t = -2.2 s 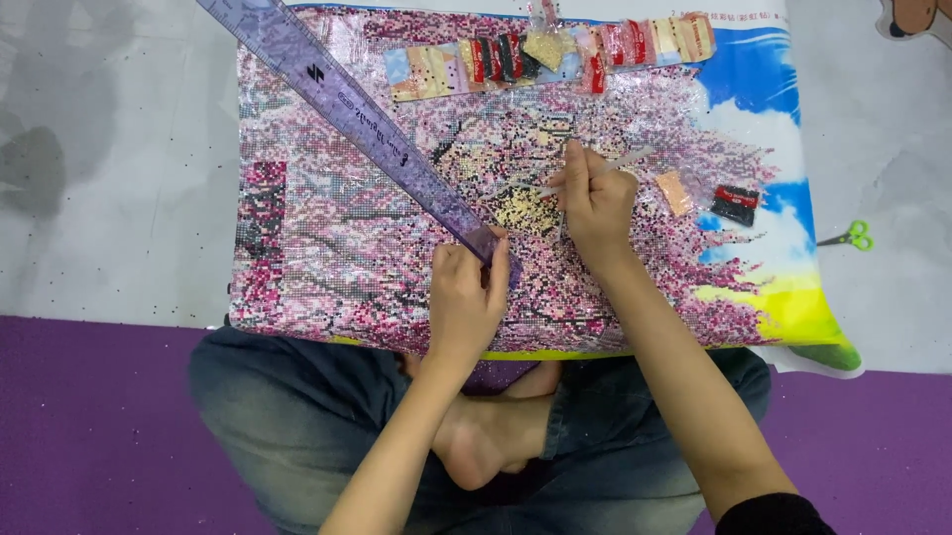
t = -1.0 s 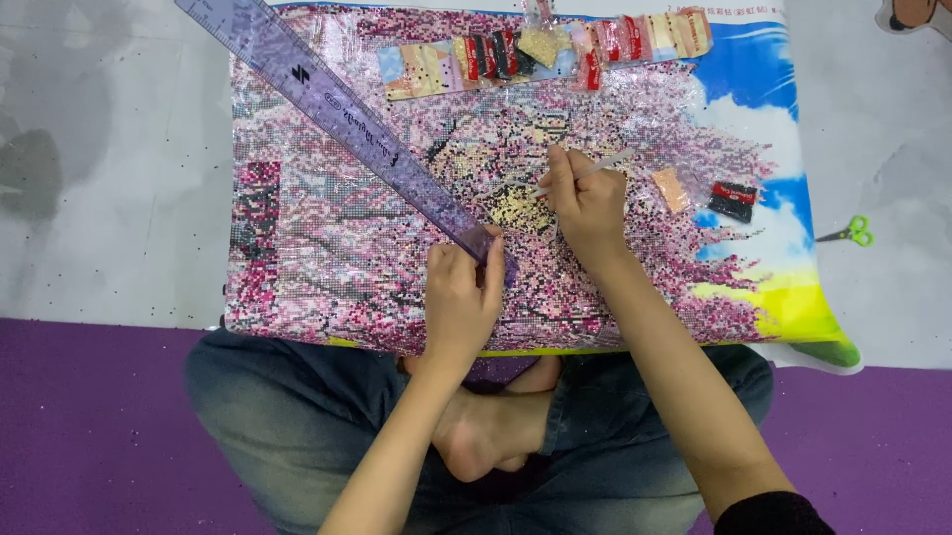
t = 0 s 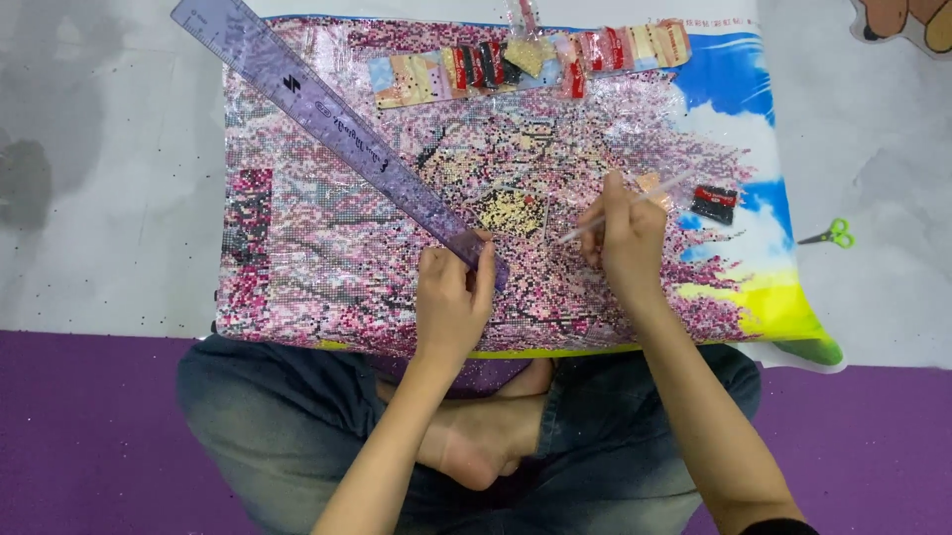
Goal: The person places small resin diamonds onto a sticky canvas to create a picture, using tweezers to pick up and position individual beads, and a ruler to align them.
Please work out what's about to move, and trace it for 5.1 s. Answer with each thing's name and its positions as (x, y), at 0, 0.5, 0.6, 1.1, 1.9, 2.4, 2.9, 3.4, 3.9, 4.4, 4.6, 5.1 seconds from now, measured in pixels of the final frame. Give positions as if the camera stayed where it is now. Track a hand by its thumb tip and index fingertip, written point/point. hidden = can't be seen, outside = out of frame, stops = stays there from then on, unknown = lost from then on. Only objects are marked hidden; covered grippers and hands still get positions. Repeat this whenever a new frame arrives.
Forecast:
translucent purple ruler: (336, 128) (335, 121) (335, 121) (330, 120) (356, 93) (318, 100) (308, 110) (315, 104) (320, 102) (317, 104) (323, 96) (356, 85)
thin clear bead pick-up tool: (628, 205) (607, 232) (606, 232) (639, 216) (641, 220) (607, 183) (568, 183) (574, 181) (543, 190) (602, 173) (571, 180) (560, 180)
left hand: (492, 248)/(493, 242) (491, 246)/(494, 241) (492, 247)/(494, 241) (491, 246)/(493, 237) (513, 189)/(509, 179) (494, 183)/(492, 168) stops
right hand: (617, 176)/(581, 219) (581, 212)/(560, 249) (576, 218)/(559, 253) (624, 195)/(588, 236) (637, 191)/(595, 230) (595, 150)/(563, 196) (542, 164)/(529, 203) (554, 159)/(533, 203) (525, 172)/(526, 207) (591, 144)/(556, 186) (545, 164)/(532, 203) (533, 169)/(529, 206)

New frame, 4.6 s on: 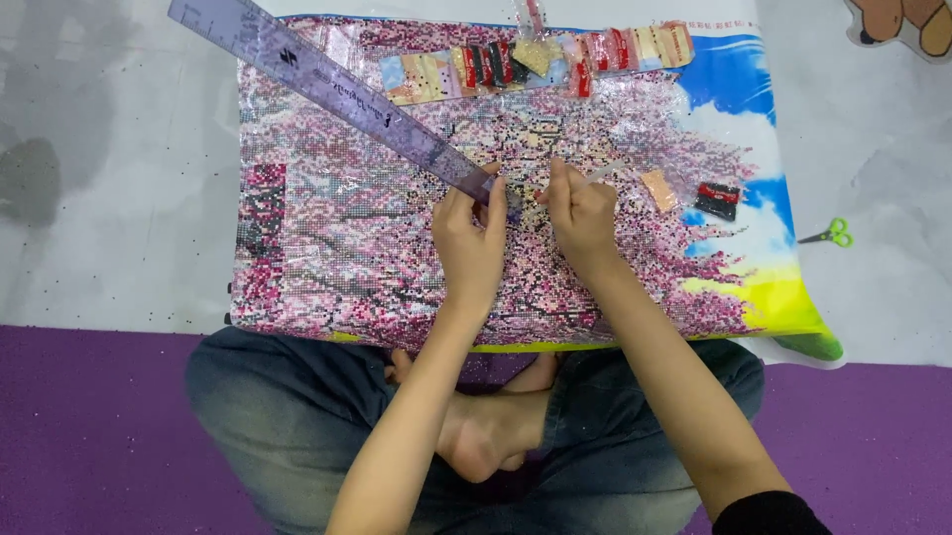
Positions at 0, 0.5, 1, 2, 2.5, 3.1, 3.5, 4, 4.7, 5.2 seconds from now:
translucent purple ruler: (342, 98) (374, 88) (373, 87) (398, 104) (411, 97) (335, 122) (340, 117) (344, 114) (349, 110) (355, 112)
thin clear bead pick-up tool: (580, 181) (570, 181) (575, 182) (623, 203) (610, 204) (613, 200) (606, 207) (591, 180) (574, 182) (627, 174)
left hand: (502, 183)/(503, 172) (500, 182)/(501, 172) (501, 183)/(500, 174) (533, 204)/(531, 193) (535, 204)/(531, 191) (502, 190)/(506, 187) (505, 188)/(505, 188) (506, 185)/(505, 184) (505, 188)/(506, 185) (511, 192)/(511, 188)
right hand: (555, 165)/(542, 203) (543, 170)/(538, 206) (549, 168)/(540, 204) (605, 178)/(580, 221) (592, 179)/(573, 223) (601, 176)/(574, 220) (588, 186)/(571, 226) (563, 158)/(552, 203) (548, 165)/(541, 201) (618, 148)/(586, 190)

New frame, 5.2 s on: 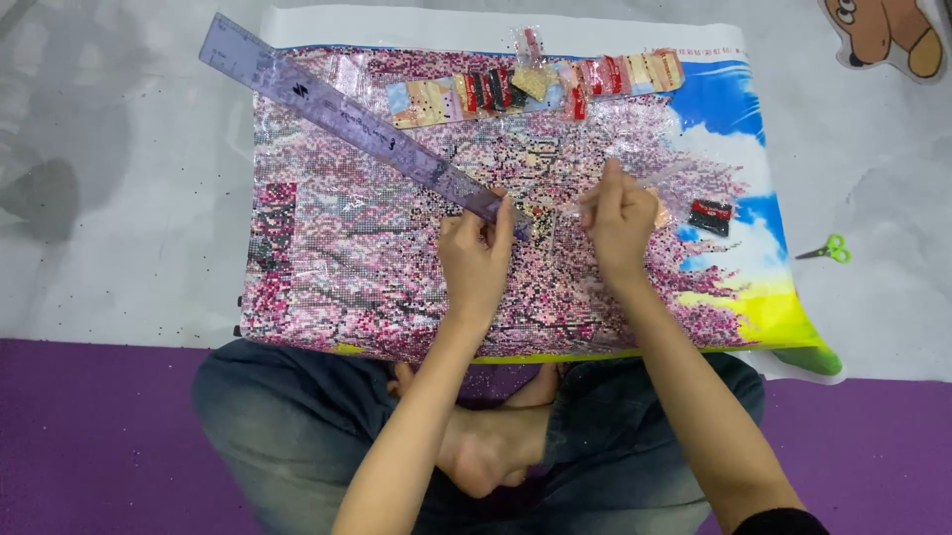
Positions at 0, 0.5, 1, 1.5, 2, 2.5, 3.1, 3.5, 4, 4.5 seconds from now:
translucent purple ruler: (363, 129) (381, 122) (375, 126) (372, 129) (373, 130) (343, 148) (455, 123) (488, 125) stops
thin clear bead pick-up tool: (619, 189) (614, 211) (612, 212) (603, 219) (619, 209) (576, 197) (623, 212) (615, 230) (608, 233) (606, 231)
left hand: (508, 204)/(508, 200) (521, 210)/(520, 200) (515, 209)/(516, 202) (518, 207)/(515, 197) (508, 203)/(501, 186) (499, 195)/(492, 175) (538, 219)/(540, 213) (549, 230)/(542, 226) stops
right hand: (609, 164)/(579, 203) (589, 194)/(576, 236) (593, 197)/(576, 237) (575, 206)/(571, 237) (603, 184)/(576, 224) (554, 179)/(543, 223) (617, 184)/(585, 232) (585, 212)/(570, 254) (575, 221)/(576, 249) (582, 215)/(569, 253)

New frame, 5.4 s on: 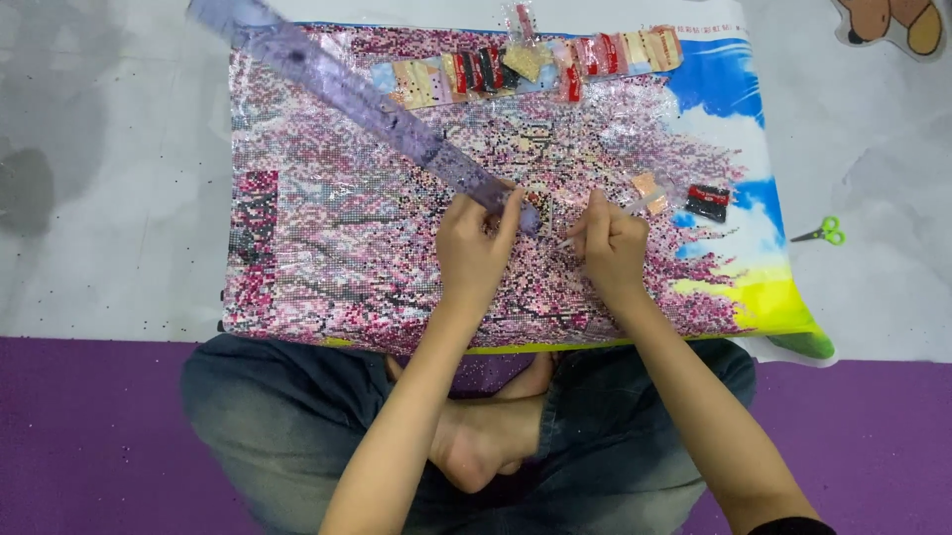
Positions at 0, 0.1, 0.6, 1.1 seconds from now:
translucent purple ruler: (363, 108) (359, 107) (387, 107) (337, 123)
thin clear bead pick-up tool: (616, 214) (616, 212) (617, 221) (605, 172)
left hand: (519, 195)/(516, 193) (519, 195)/(512, 182) (528, 191)/(507, 174) (503, 185)/(493, 161)
right hand: (597, 194)/(570, 239) (596, 194)/(570, 237) (594, 198)/(568, 237) (583, 151)/(558, 196)

